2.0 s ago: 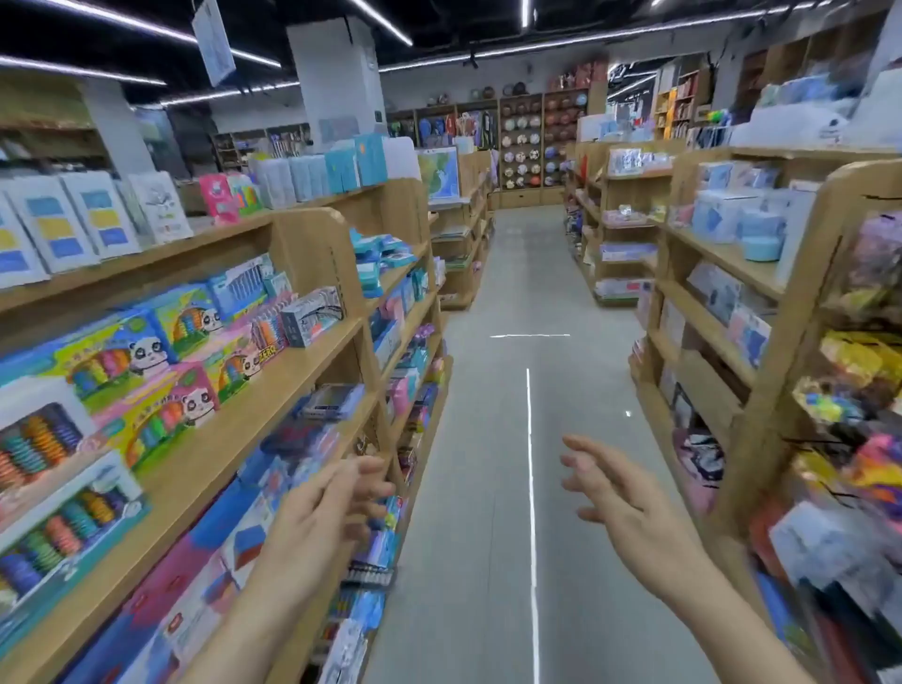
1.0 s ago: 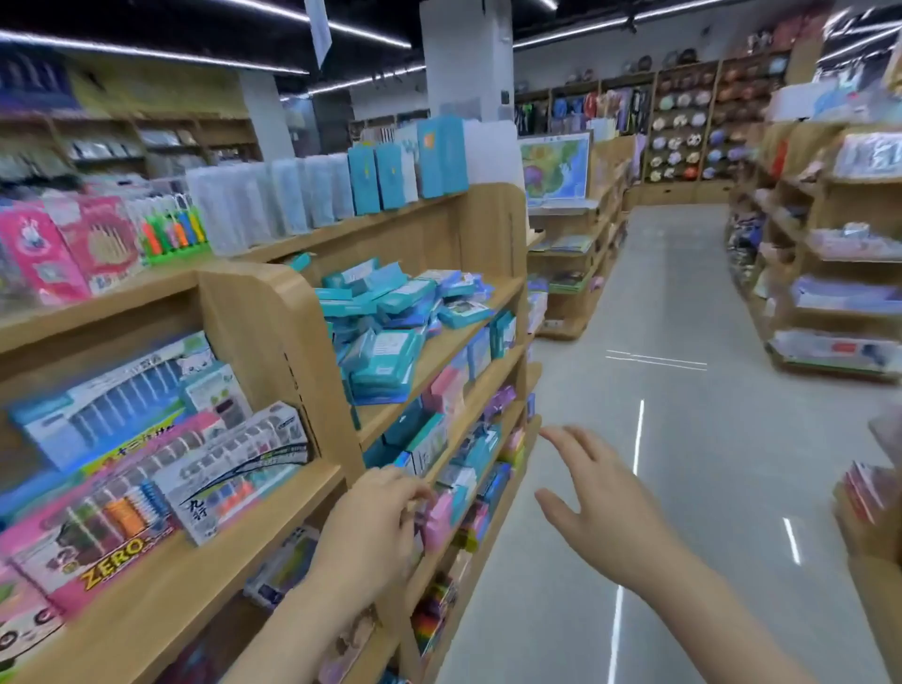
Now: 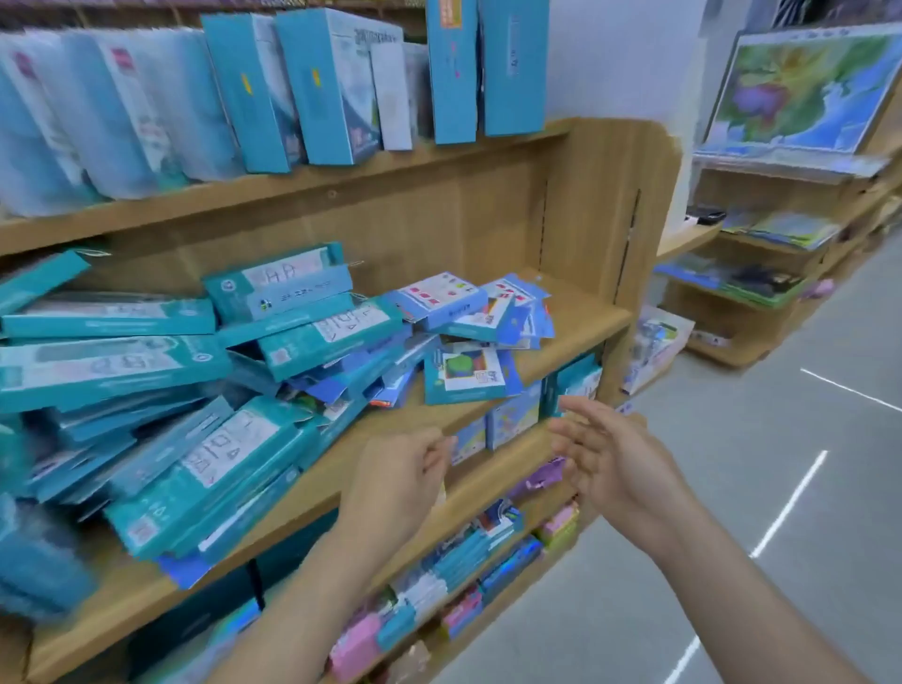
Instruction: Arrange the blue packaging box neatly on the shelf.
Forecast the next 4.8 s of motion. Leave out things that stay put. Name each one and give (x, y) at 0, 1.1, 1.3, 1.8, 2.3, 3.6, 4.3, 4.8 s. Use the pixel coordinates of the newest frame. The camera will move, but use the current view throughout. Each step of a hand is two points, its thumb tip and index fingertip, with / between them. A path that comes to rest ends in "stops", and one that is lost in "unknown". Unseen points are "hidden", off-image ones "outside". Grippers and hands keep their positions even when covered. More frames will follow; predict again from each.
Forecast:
blue and white area-learning box: (513, 292) (518, 283) (537, 267) (566, 263) (517, 297) (550, 308) (563, 296) (573, 267)
blue and white area-learning box: (533, 323) (533, 323) (533, 323) (533, 323) (540, 317) (561, 283) (599, 263) (586, 264)
left hand: (440, 445)/(412, 468) (501, 351)/(502, 324) (463, 375)/(464, 350) (567, 302)/(537, 275) (528, 309)/(511, 305) (554, 321)/(533, 298) (555, 300)/(535, 269) (575, 272)/(562, 261)
right hand: (573, 403)/(554, 400) (532, 290)/(526, 281) (555, 277)/(553, 264) (571, 250)/(571, 238) (557, 324)/(526, 289) (549, 259)/(541, 254) (589, 234)/(572, 219) (577, 247)/(573, 223)

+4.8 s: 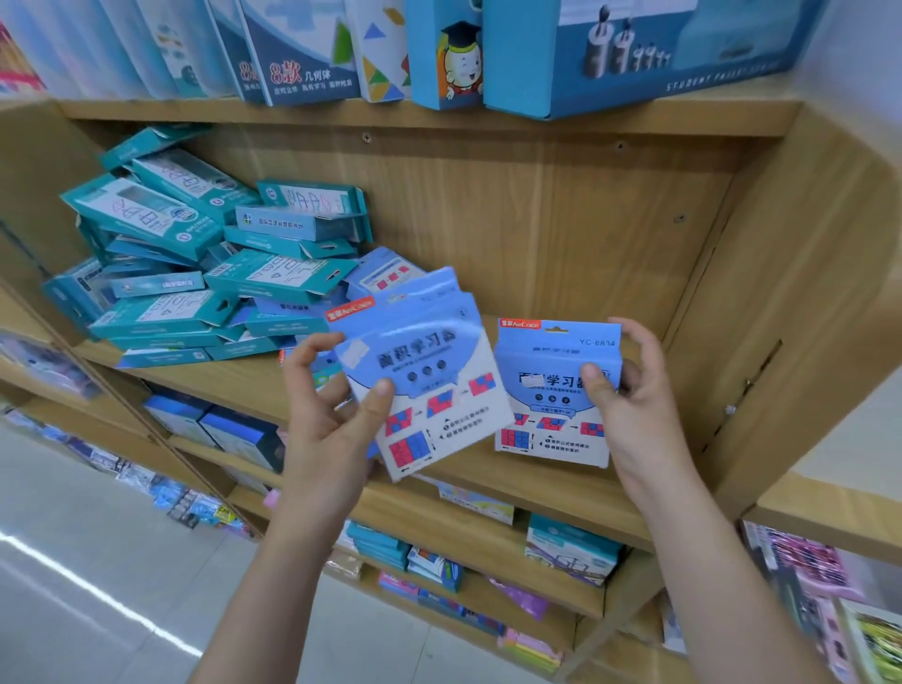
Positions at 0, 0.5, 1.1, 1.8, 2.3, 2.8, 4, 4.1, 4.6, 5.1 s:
blue and white area-learning box: (421, 375) (502, 422) (512, 401) (514, 357) (514, 339) (530, 295) (524, 279) stops
blue and white area-learning box: (555, 395) (550, 381) (528, 337) (540, 308) (541, 293) (553, 256) (568, 249) stops
blue and white area-learning box: (386, 276) (386, 276) (386, 276) (386, 276) (386, 276) (386, 276) (390, 279) (386, 279) (395, 277) (500, 334)
left hand: (382, 380)/(344, 348) (464, 423)/(454, 395) (482, 400)/(490, 334) (503, 374)/(506, 300) (508, 368)/(513, 292) (518, 318)/(512, 248) (356, 335)/(359, 300) (358, 339)/(356, 299) (361, 343)/(371, 307) (400, 318)/(412, 298)
right hand: (585, 362)/(606, 319) (569, 376)/(581, 339) (524, 384)/(550, 346) (540, 392)/(581, 288) (560, 366)/(591, 300) (571, 293)/(593, 278) (366, 317)/(410, 272) (351, 315)/(401, 263) (372, 291)/(420, 290) (562, 339)/(547, 321)

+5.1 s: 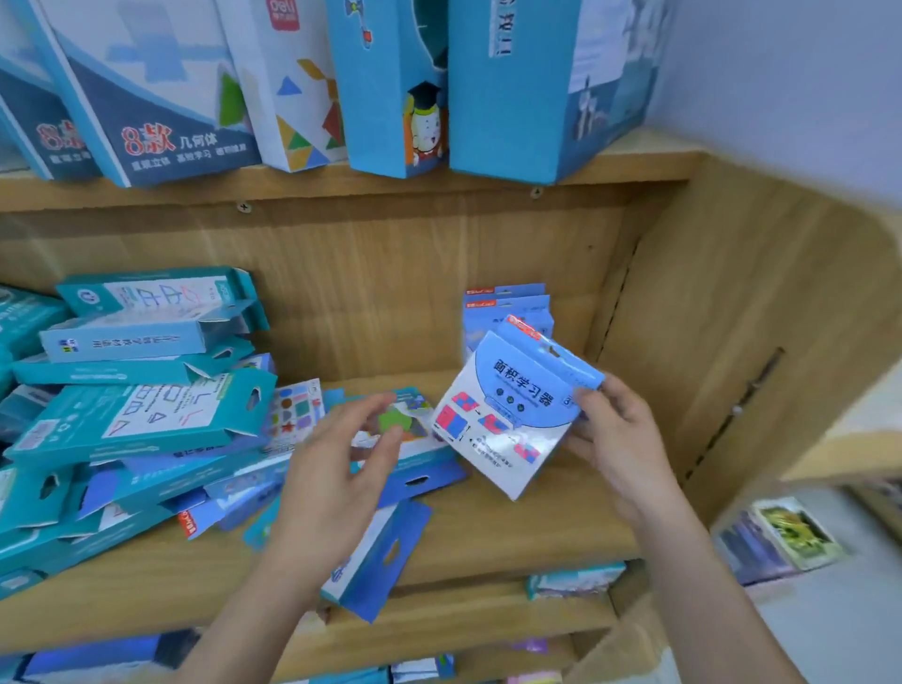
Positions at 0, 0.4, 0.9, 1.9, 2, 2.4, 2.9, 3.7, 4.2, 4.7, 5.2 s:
blue and white area-learning box: (505, 316) (505, 316) (505, 316) (514, 304) (513, 304) (539, 300) stops
blue and white area-learning box: (505, 292) (505, 292) (505, 292) (510, 292) (510, 291) (535, 287) stops
blue and white area-learning box: (516, 406) (563, 452) (550, 424) (509, 354) (509, 356) (539, 351) stops
teal and white box with green circle picture: (402, 441) (402, 441) (402, 441) (402, 441) (402, 441) (402, 441) (408, 432) (496, 476) (485, 432) (472, 426) (468, 426)
teal and white box with green circle picture: (359, 547) (359, 547) (359, 547) (359, 547) (359, 547) (359, 547) (359, 547) (359, 547) (359, 547) (347, 524) (365, 509)
left hand: (398, 425)/(400, 395) (516, 467)/(517, 433) (510, 444)/(515, 398) (489, 379)/(493, 342) (493, 380)/(495, 339) (504, 370)/(499, 325) (367, 479)/(369, 454) (466, 476)/(467, 395) (448, 462)/(438, 428) (349, 668)/(363, 552) (340, 576)/(339, 503)
right hand: (571, 391)/(555, 377) (620, 412)/(595, 386) (573, 450)/(583, 388) (531, 353)/(559, 300) (533, 354)/(564, 280) (542, 362)/(547, 306) (437, 436)/(443, 427) (493, 441)/(499, 404) (506, 439)/(498, 352) (492, 436)/(512, 356) (517, 460)/(550, 421)

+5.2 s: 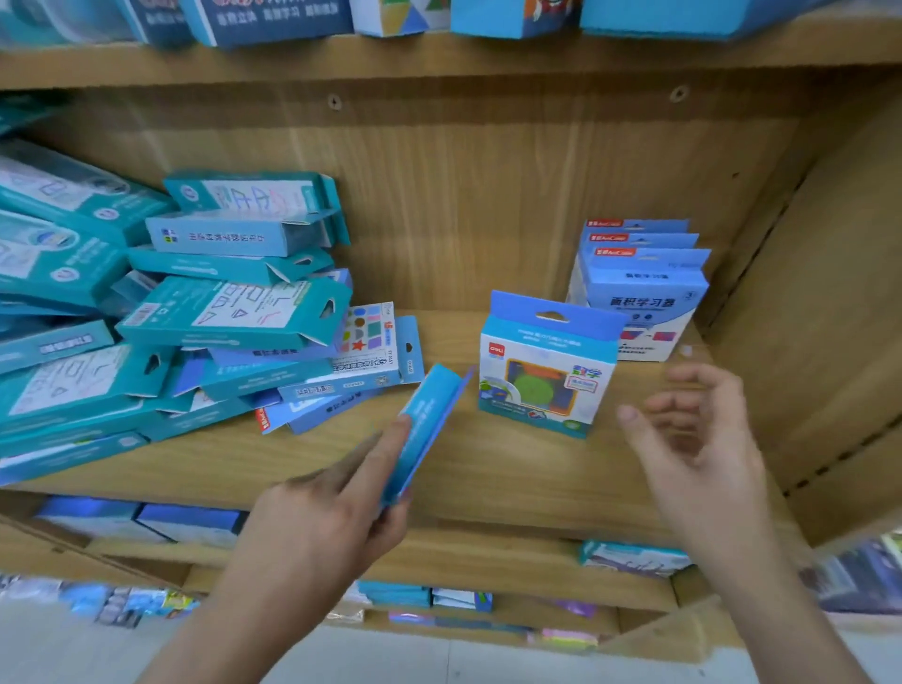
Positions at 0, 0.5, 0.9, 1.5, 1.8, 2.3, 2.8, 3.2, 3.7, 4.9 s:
teal and white box with green circle picture: (547, 368) (547, 368) (547, 368) (546, 365) (520, 362) (500, 332) (501, 315) (502, 251) (495, 228) (494, 223)
teal and white box with green circle picture: (424, 430) (463, 424) (487, 452) (488, 458) (457, 428) (487, 405) (494, 382) (492, 308) (491, 293) (492, 289)
long teal geometry box: (237, 310) (237, 310) (237, 310) (237, 310) (237, 310) (237, 310) (237, 310) (237, 310) (237, 310) (260, 312)
left hand: (392, 493)/(399, 422) (506, 487)/(485, 424) (452, 446)/(395, 322) (457, 472)/(455, 426) (437, 445)/(434, 400) (456, 402)/(472, 321) (471, 396)/(430, 273) (472, 318)/(482, 245) (468, 290)/(468, 213) (249, 336)/(245, 284)
right hand: (601, 412)/(652, 372) (458, 522)/(484, 424) (513, 474)/(531, 425) (577, 326)/(575, 321) (549, 318)/(539, 327) (514, 406)/(537, 296) (513, 407)/(534, 293) (514, 311)/(558, 231) (523, 293)/(539, 258) (366, 334)/(370, 288)

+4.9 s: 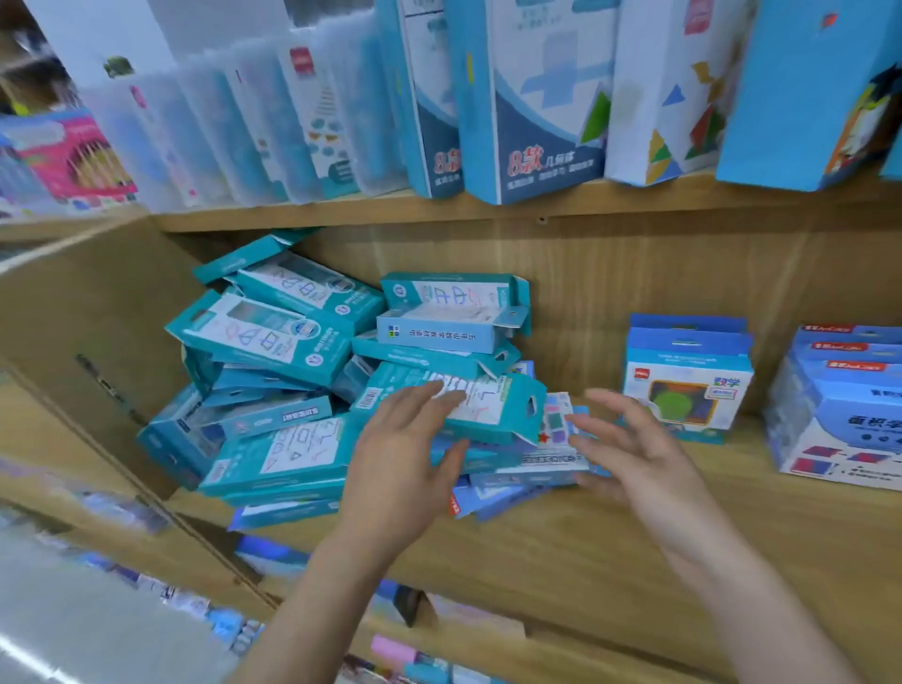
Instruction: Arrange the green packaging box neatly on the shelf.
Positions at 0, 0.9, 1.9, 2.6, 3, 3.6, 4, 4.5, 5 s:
long teal geometry box: (454, 401) (300, 307) (460, 433) (431, 399) (425, 405) (749, 584) (743, 573) (802, 567) (802, 567)
light blue box with wireframe shapes: (443, 329) (443, 329) (467, 331) (389, 336) (431, 382) (636, 571) (660, 584) (647, 562) (647, 562)
long teal geometry box: (434, 355) (434, 355) (434, 355) (434, 355) (434, 355) (434, 355) (434, 355) (439, 350) (576, 305)
left hand: (468, 435)/(463, 384) (313, 335)/(308, 318) (447, 372)/(459, 302) (363, 327)/(381, 339) (412, 391)/(425, 378) (612, 556)/(623, 532) (613, 527)/(649, 452) (508, 373)/(504, 325) (534, 311)/(555, 254)
right hand: (575, 442)/(579, 395) (413, 435)/(442, 355) (506, 420)/(518, 417) (498, 395)/(501, 399) (503, 414)/(498, 401) (824, 554)/(800, 575) (765, 545)/(766, 509) (583, 635)/(615, 494) (638, 500)/(684, 403)

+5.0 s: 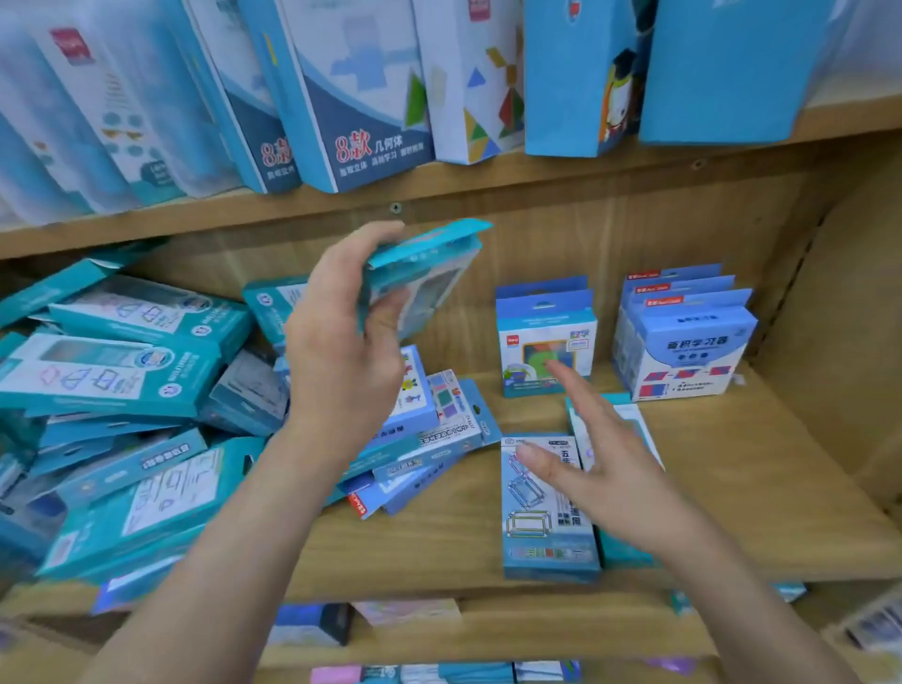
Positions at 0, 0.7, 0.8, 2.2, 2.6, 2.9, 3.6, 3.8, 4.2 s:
blue and white area-learning box: (681, 286) (681, 286) (681, 286) (680, 290) (634, 291) (608, 293) stops
blue and white area-learning box: (672, 274) (672, 274) (672, 274) (672, 275) (629, 277) (604, 280) stops
blue and white area-learning box: (691, 346) (691, 346) (691, 346) (684, 346) (639, 347) (612, 351) stops
teal and white box with green circle picture: (541, 286) (541, 286) (541, 286) (547, 285) (549, 284) (516, 288) stops
teal and white box with green circle picture: (547, 346) (547, 346) (547, 346) (558, 345) (550, 342) (525, 347) (515, 346) stops
long teal geometry box: (627, 444) (627, 444) (627, 444) (627, 444) (627, 444) (627, 444) (816, 540) (867, 559) outside
long teal geometry box: (420, 275) (641, 439) (636, 460) (696, 493) (696, 493) (696, 493) (697, 500) (730, 506) (751, 498)
left hand: (390, 290)/(395, 230) (570, 411)/(585, 405) (601, 481)/(591, 498) (542, 353)/(565, 280) (531, 349)/(550, 282) (509, 351)/(522, 289) (680, 476)/(661, 418) (726, 496)/(696, 424) (755, 508)/(729, 419)
right hand: (516, 446)/(541, 353) (651, 419)/(659, 364) (646, 440)/(644, 406) (707, 286)/(701, 297) (659, 287)/(657, 299) (632, 289)/(626, 301) (649, 454)/(682, 398) (669, 466)/(724, 387) (700, 456)/(758, 394)

